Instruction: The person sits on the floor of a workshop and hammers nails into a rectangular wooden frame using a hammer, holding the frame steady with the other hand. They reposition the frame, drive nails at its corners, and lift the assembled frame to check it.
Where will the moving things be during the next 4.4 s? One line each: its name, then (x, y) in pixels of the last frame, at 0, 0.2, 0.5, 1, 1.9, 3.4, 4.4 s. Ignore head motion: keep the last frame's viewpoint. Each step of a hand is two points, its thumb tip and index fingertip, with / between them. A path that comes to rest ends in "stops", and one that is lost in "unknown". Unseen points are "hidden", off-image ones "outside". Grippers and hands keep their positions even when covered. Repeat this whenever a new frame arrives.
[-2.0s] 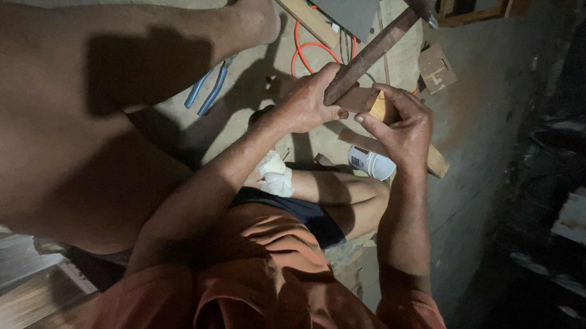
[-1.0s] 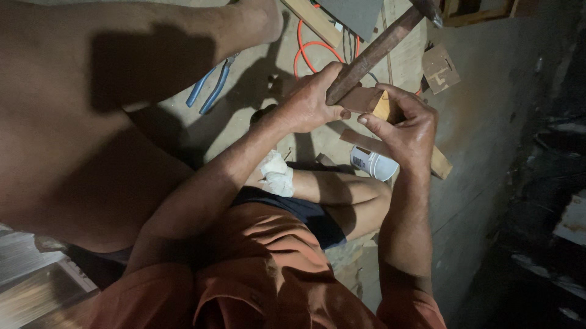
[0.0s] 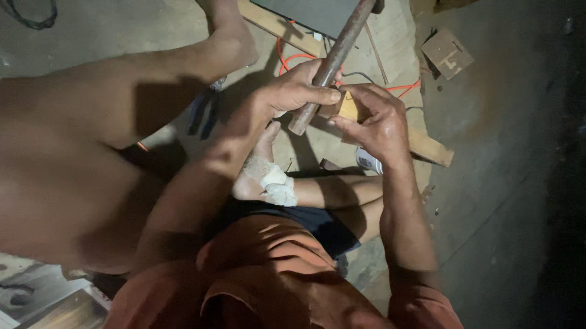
hammer with worn wooden handle: (337, 57) (332, 53) (304, 54) (276, 126) (274, 135) (118, 80) (262, 117)
three-sided wooden frame: (407, 140) (404, 140) (385, 138) (364, 128) (361, 129) stops
left hand: (334, 100)/(338, 78) (333, 97)/(334, 82) (290, 118)/(294, 101) (268, 180)/(264, 153) (269, 182)/(263, 154) (249, 208)/(239, 155) (233, 180)/(237, 161)
right hand: (333, 123)/(344, 88) (331, 120)/(340, 88) (318, 118)/(332, 88) (302, 115)/(316, 83) (299, 116)/(315, 82) (298, 114)/(312, 83) (300, 115)/(314, 90)

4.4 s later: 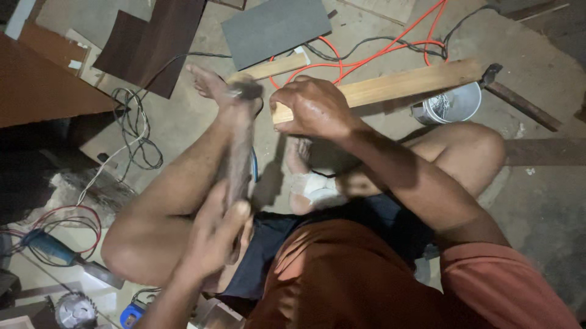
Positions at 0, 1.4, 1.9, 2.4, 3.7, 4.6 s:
hammer with worn wooden handle: (239, 155) (237, 159) (208, 147) (267, 188) (286, 174) (289, 168)
left hand: (238, 211)/(241, 194) (234, 221)/(234, 196) (220, 206)/(228, 187) (273, 196)/(277, 199) (296, 202)/(284, 177) (299, 196)/(295, 193)
right hand: (281, 131)/(279, 106) (282, 129)/(278, 103) (279, 127)/(277, 99) (308, 157)/(301, 122) (416, 102)/(421, 94) (517, 77)/(516, 68)

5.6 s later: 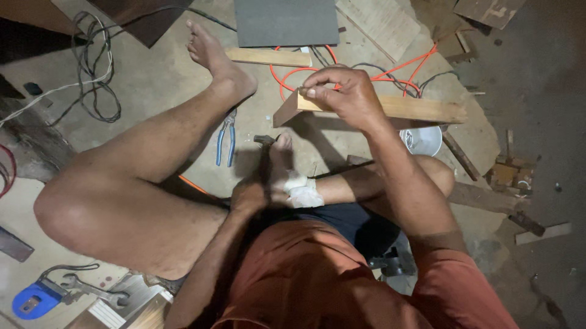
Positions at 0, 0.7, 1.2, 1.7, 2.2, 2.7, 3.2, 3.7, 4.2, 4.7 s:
hammer with worn wooden handle: (263, 163) (263, 163) (256, 162) (264, 147) (273, 148) (274, 146) (257, 88) (305, 77) (298, 77) (298, 78)
left hand: (270, 193)/(260, 178) (262, 193)/(260, 188) (260, 187)/(255, 170) (256, 204)/(251, 166) (264, 209)/(255, 164) (257, 210)/(250, 169) (272, 150)/(258, 120) (304, 140)/(297, 109) (301, 139)/(289, 105) (298, 138)/(289, 107)
right hand: (311, 91)/(309, 86) (311, 96)/(308, 89) (304, 99)/(302, 88) (300, 99)/(300, 68) (299, 102)/(298, 66) (297, 103)/(298, 66) (303, 118)/(297, 74) (313, 115)/(314, 85) (309, 117)/(313, 89) (305, 116)/(309, 87)

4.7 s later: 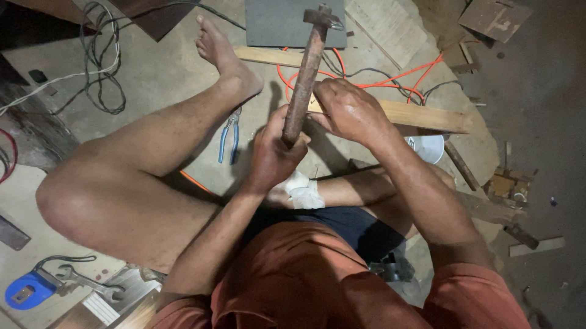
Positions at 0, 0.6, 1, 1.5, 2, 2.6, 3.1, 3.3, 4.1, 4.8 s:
hammer with worn wooden handle: (306, 78) (306, 80) (281, 117) (275, 141) (245, 140) (267, 145) (230, 141) (258, 144) (241, 141) (240, 162)
three-sided wooden frame: (396, 115) (394, 115) (396, 117) (399, 117) (397, 117) (401, 117) (400, 118) (402, 118) (399, 119) (373, 125)
left hand: (302, 138)/(295, 106) (303, 140)/(298, 108) (266, 181)/(269, 140) (258, 203)/(252, 166) (242, 220)/(239, 177) (241, 193)/(238, 170) (219, 213)/(215, 182) (220, 210)/(211, 177) (222, 189)/(219, 167) (250, 180)/(240, 161)
right hand: (310, 117)/(315, 87) (308, 117)/(315, 94) (306, 119)/(308, 90) (300, 122)/(306, 93) (300, 120)/(305, 91) (301, 120)/(306, 90) (301, 121)/(304, 92) (303, 119)/(305, 92) (298, 121)/(305, 94) (346, 118)/(346, 97)

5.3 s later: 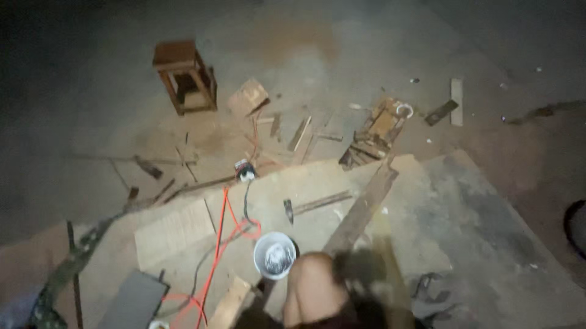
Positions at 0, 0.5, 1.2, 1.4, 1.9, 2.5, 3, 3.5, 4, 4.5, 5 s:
three-sided wooden frame: (231, 303) outside (139, 305) (158, 251) (214, 271) (205, 316) outside outside stops
right hand: outside outside (152, 320)/(139, 292) (162, 292)/(161, 262) (198, 273)/(194, 261) (186, 300)/(181, 296) outside outside outside outside outside

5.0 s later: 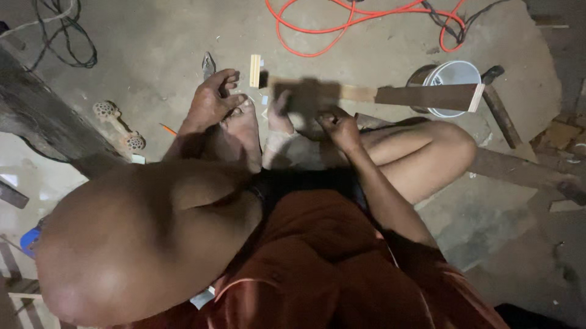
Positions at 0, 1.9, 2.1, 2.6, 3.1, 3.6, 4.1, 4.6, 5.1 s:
light wooden plank: hidden outside outside outside (403, 77) (401, 84) (408, 87) (365, 60) (360, 74)
left hand: (244, 99)/(235, 70) outside (222, 28)/(221, 14) (197, 13)/outside (284, 86)/(302, 40) (281, 88)/(301, 47) (291, 98)/(307, 42) (239, 31)/(242, 1) (246, 80)/(243, 22)
right hand: (317, 118)/(320, 109) (426, 99)/(428, 98) (426, 99)/(428, 97) (416, 91)/(418, 88) (412, 94)/(413, 87) (415, 91)/(412, 85) (424, 78)/(424, 77) (547, 74)/(552, 66) (577, 38)/outside

